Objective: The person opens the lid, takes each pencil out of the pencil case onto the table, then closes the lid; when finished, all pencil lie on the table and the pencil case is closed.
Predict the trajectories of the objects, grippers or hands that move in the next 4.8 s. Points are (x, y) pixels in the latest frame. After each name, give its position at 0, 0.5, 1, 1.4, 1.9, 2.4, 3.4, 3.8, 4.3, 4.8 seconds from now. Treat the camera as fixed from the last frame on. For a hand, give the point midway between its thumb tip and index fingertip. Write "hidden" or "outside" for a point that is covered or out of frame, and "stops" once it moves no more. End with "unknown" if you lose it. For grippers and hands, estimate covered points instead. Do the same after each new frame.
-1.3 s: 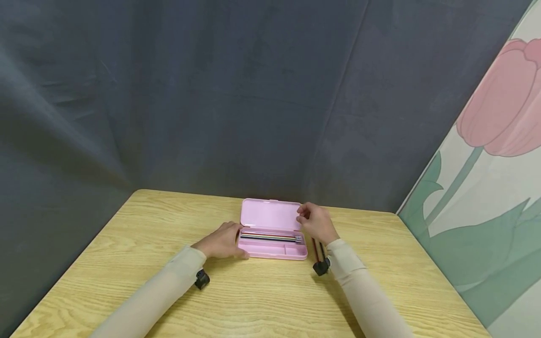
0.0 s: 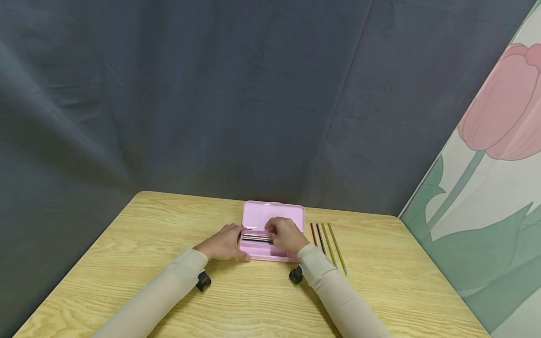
red pencil: (265, 236) (265, 236) (265, 236) (265, 236) (270, 241) (274, 232) (322, 217) (340, 226) (345, 246) (344, 247)
right hand: (274, 233) (275, 236) (272, 240) (273, 242) (274, 243) (276, 231) (322, 209) (341, 217) (347, 239) (347, 242)

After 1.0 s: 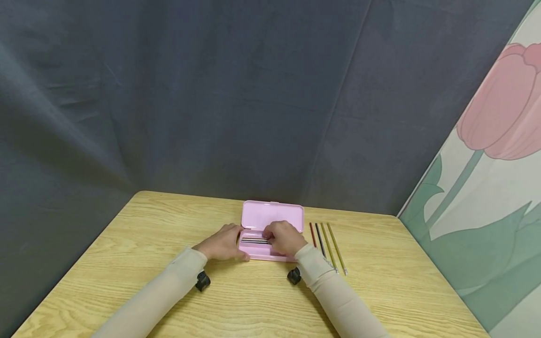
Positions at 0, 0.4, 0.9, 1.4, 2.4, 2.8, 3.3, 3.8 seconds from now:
red pencil: (265, 238) (265, 238) (269, 241) (273, 231) (321, 217) (339, 225) (344, 245) (344, 247)
right hand: (272, 240) (273, 241) (273, 242) (276, 231) (321, 209) (340, 217) (346, 238) (346, 242)

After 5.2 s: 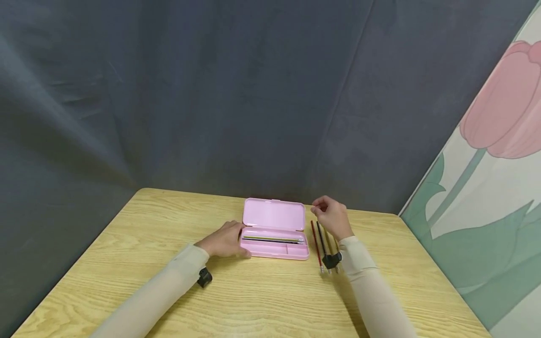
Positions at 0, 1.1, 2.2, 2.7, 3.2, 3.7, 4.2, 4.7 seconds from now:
yellow pencil: (272, 238) (272, 238) (269, 238) (272, 231) (286, 215) (308, 213) (336, 217) (358, 230)

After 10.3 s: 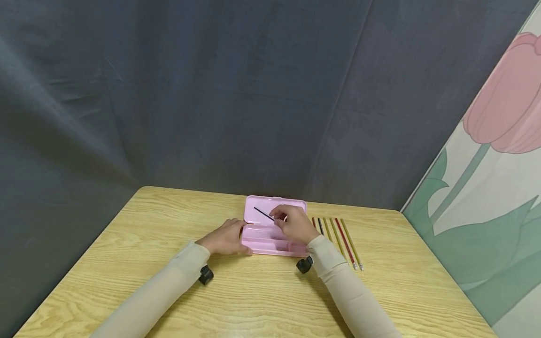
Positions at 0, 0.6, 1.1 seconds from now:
black pencil: (277, 222) (304, 211) (341, 213)
right hand: (279, 219) (305, 203) (340, 198)

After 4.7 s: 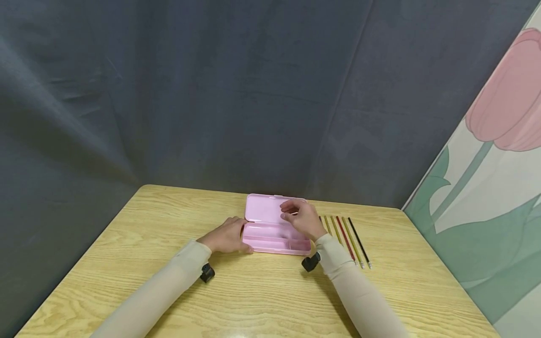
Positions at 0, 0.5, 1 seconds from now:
right hand: (287, 213) (271, 234) (270, 235)

